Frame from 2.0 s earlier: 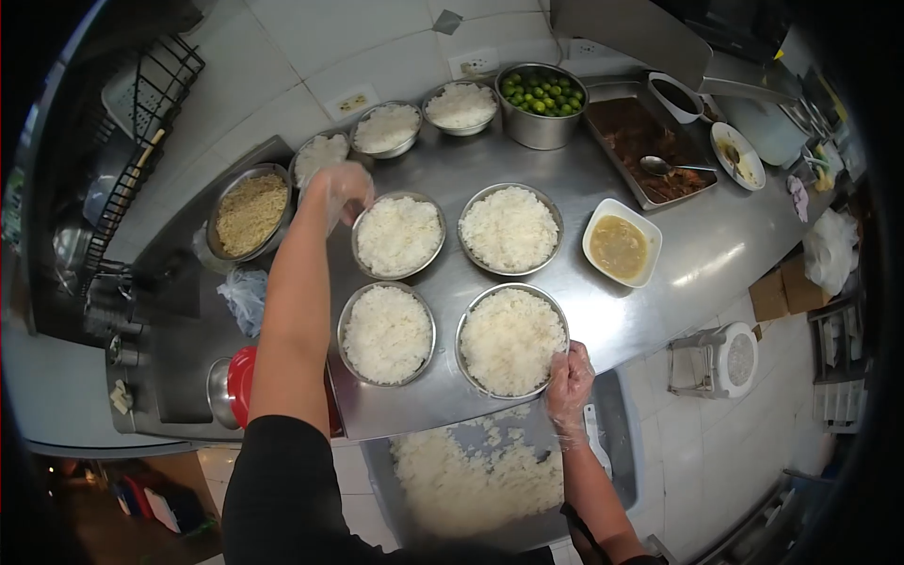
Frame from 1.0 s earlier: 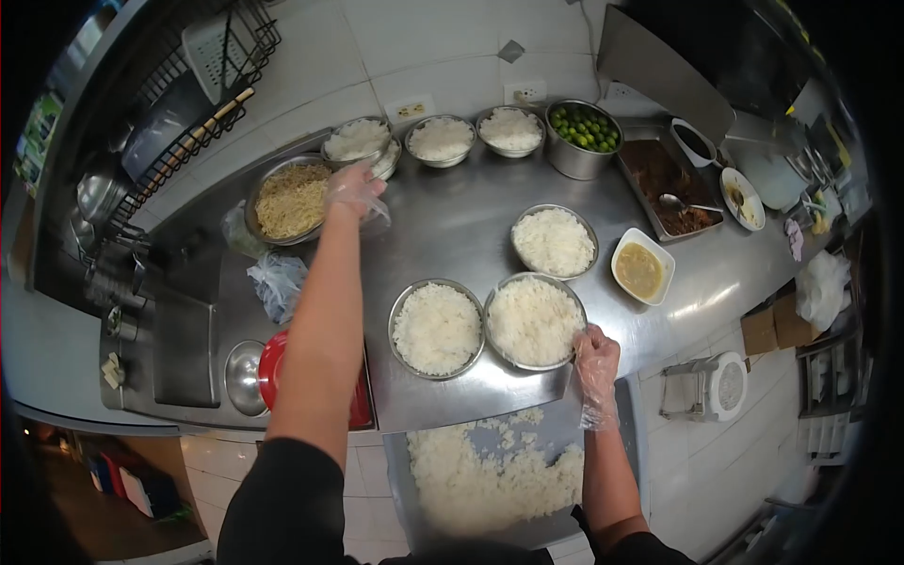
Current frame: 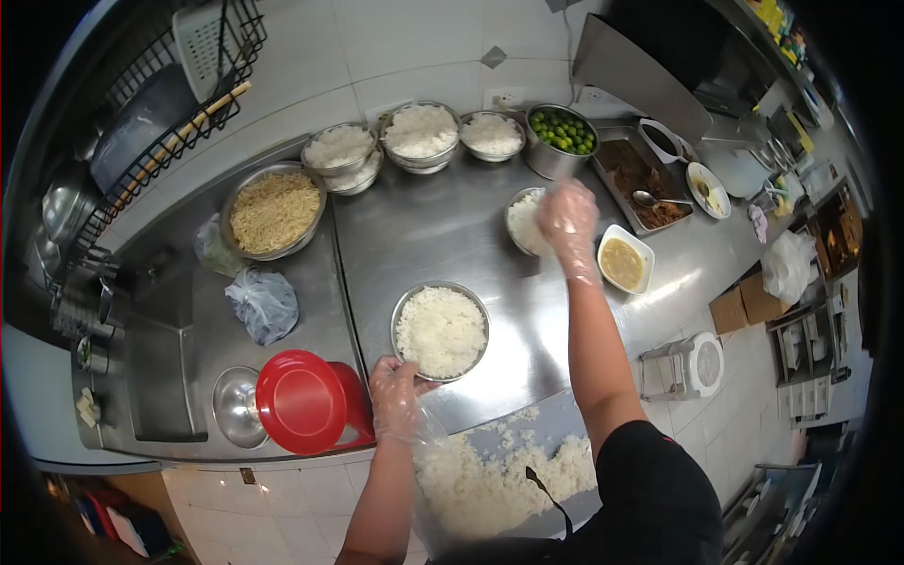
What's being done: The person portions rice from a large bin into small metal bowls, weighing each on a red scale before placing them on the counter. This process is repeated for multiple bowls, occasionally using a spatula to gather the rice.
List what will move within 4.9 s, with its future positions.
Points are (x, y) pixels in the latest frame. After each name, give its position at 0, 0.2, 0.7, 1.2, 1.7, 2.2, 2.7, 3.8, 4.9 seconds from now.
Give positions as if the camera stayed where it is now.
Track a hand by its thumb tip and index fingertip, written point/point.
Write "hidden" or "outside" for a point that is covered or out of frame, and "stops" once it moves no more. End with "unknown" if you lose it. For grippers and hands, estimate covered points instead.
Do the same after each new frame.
small metal bowl of rice: (534, 222) (540, 223) (501, 120) (491, 112) stops
small metal bowl of rice: (439, 332) (434, 307) (429, 294) (399, 254) (381, 222) stops
small metal bowl: (244, 407) (244, 407) (244, 407) (244, 407) (244, 407) (244, 407) (225, 390) (500, 473) (466, 477)
left hand: (413, 358)/(407, 360) (414, 339)/(406, 338) (414, 328)/(407, 329) (386, 282)/(383, 277) (360, 360)/(352, 354) (201, 427)/(202, 433) (206, 424)/(197, 423) (496, 495)/(491, 478) (443, 508)/(436, 492)
right hand: (548, 196)/(555, 191) (571, 236)/(574, 243) (511, 141)/(517, 136) (513, 172)/(503, 173) (515, 465)/(512, 460) (431, 477)/(439, 466) (480, 505)/(492, 492) (520, 489)/(512, 461) (517, 493)/(512, 481)

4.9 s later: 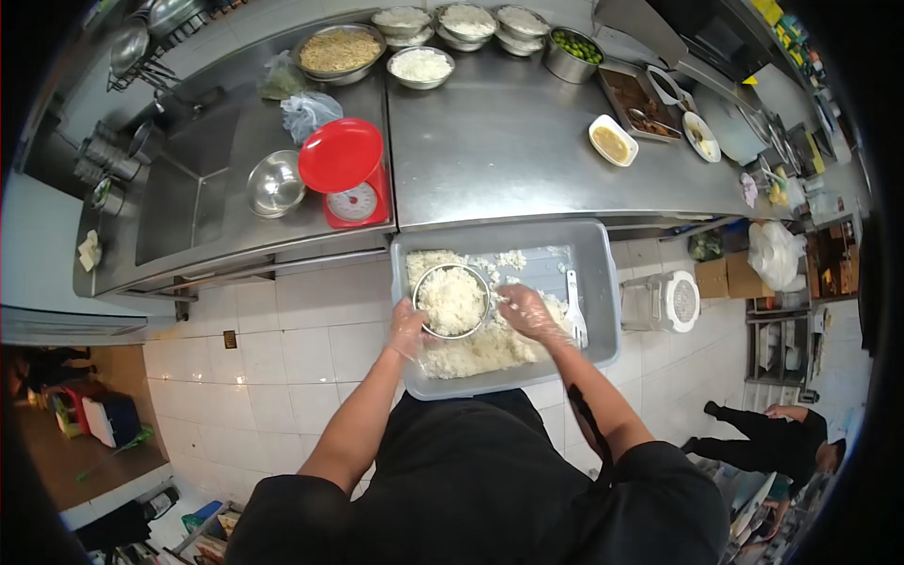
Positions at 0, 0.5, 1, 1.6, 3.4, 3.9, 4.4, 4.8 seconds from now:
small metal bowl: (452, 301) (452, 277) (451, 272) (333, 152) (423, 46) stops
left hand: (428, 313)/(424, 298) (431, 293)/(427, 277) (433, 299)/(424, 282) (324, 178)/(314, 168) (431, 66)/(411, 61) (261, 198)/(251, 205) (238, 221)/(233, 216) (230, 212)/(227, 213)
right hand: (501, 300)/(498, 289) (471, 300)/(466, 291) (502, 275)/(501, 271) (529, 341)/(525, 329) (533, 352)/(535, 347) (539, 280)/(546, 275) (497, 341)/(496, 338) (510, 342)/(503, 352)

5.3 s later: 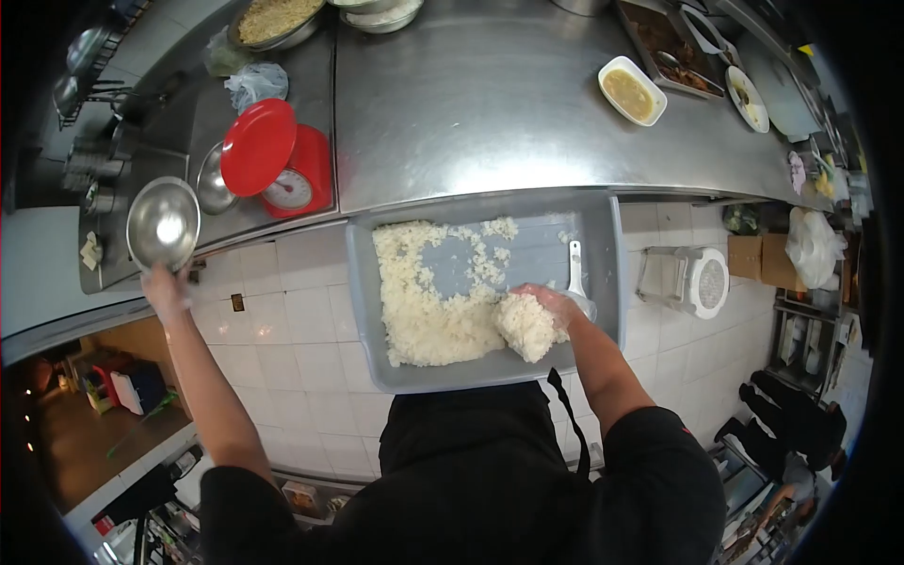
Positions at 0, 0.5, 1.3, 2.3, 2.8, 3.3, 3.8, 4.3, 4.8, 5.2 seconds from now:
small metal bowl: (162, 225) (462, 296) (407, 305) (422, 299) (417, 302) (297, 249) (230, 165) (225, 173) (239, 181) (423, 280)
left hand: (160, 249)/(161, 244) (438, 304)/(435, 291) (387, 317)/(381, 310) (400, 307)/(395, 287) (400, 314)/(393, 292) (287, 276)/(282, 254) (229, 194)/(228, 175) (212, 206)/(215, 197) (233, 216)/(221, 210) (392, 289)/(378, 280)
right hand: (521, 284)/(509, 292) (475, 266)/(478, 255) (470, 308)/(473, 292) (438, 302)/(422, 287) (415, 298)/(406, 266) (419, 272)/(416, 220) (475, 307)/(479, 304) (474, 309)/(478, 306) (371, 274)/(360, 226) (426, 275)/(418, 252)

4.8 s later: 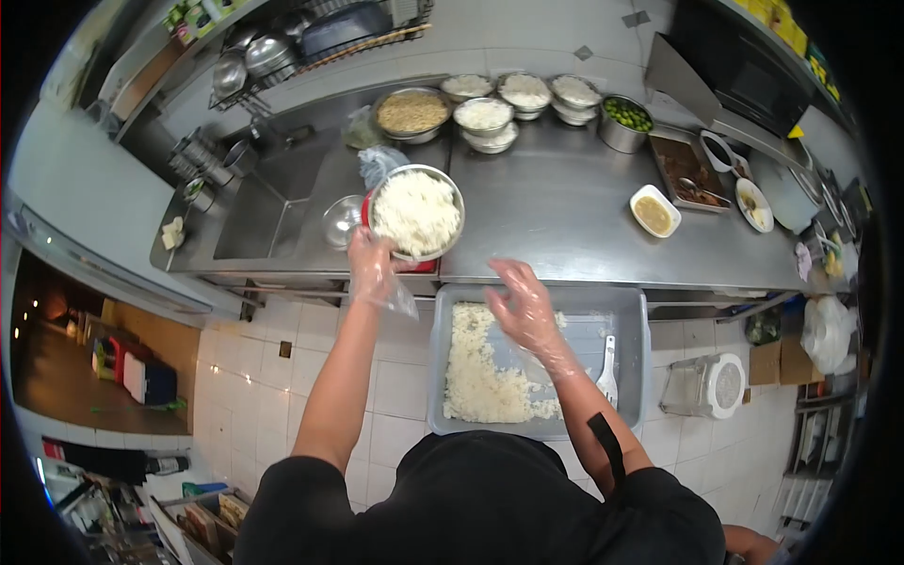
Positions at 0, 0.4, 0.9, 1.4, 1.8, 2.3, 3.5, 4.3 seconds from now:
small metal bowl: (417, 212) (500, 325) (412, 205) (384, 207) (384, 209) (385, 205) hidden hidden
left hand: (391, 237)/(381, 231) (475, 331)/(467, 323) (405, 232)/(403, 214) (369, 227)/(367, 219) (364, 229)/(362, 222) (368, 226)/(367, 218) (517, 167)/(514, 164) (322, 224)/(315, 227)
right hand: (489, 288)/(492, 256) (504, 323)/(501, 305) (563, 371)/(560, 362) (540, 410)/(537, 400) (544, 406)/(543, 396) (542, 407)/(543, 399) (541, 376)/(542, 370) (447, 388)/(455, 390)

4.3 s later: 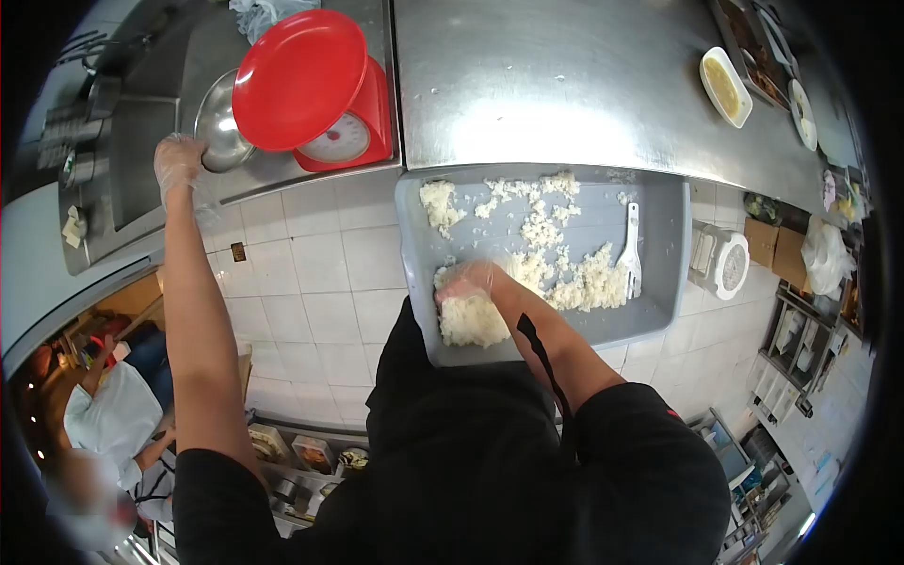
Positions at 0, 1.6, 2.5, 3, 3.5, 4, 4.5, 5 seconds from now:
small metal bowl: (227, 121) (532, 276) (525, 250) (511, 254) (517, 256) (494, 265) (262, 95) (267, 103)
left hand: (199, 136)/(192, 143) (505, 278)/(506, 263) (496, 270)/(494, 251) (485, 273)/(483, 253) (481, 271)/(477, 255) (447, 283)/(438, 270) (250, 145)/(239, 115) (240, 154)/(239, 127)
right hand: (438, 298)/(447, 290) (562, 254)/(555, 238) (580, 251)/(570, 236) (534, 257)/(521, 232) (527, 264)/(514, 242) (616, 285)/(599, 263) (556, 288)/(553, 283) (539, 305)/(539, 294)

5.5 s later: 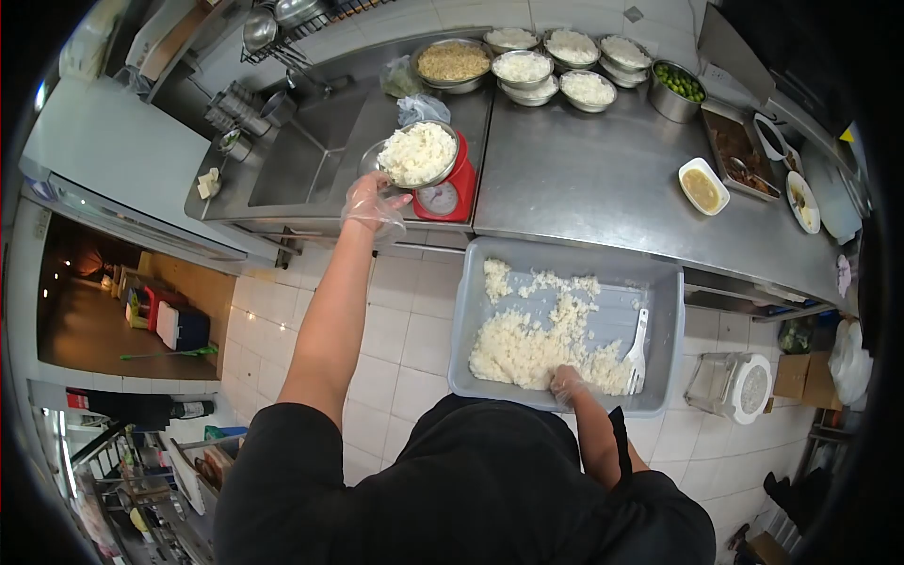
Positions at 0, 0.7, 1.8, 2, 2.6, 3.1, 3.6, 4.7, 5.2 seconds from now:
small metal bowl: (418, 154) (548, 149) hidden hidden hidden hidden (642, 106) stops
small metal bowl: (371, 162) (371, 162) (371, 162) (371, 162) (380, 166) (353, 161) (521, 325) (520, 335) (509, 321)
left hand: (384, 169)/(387, 167) (520, 155)/(518, 146) (465, 271)/(467, 273) (341, 204)/(339, 205) (359, 169)/(352, 168) (329, 176)/(329, 173) (492, 317)/(498, 308) (495, 336)/(493, 329) (481, 326)/(478, 319)
right hand: (551, 378)/(556, 378) (548, 382)/(551, 381) (584, 338)/(589, 346) (527, 332)/(534, 332) (482, 365)/(474, 368) (488, 347)/(487, 354) (530, 300)/(536, 299) (548, 338)/(546, 320) (535, 387)/(534, 371)

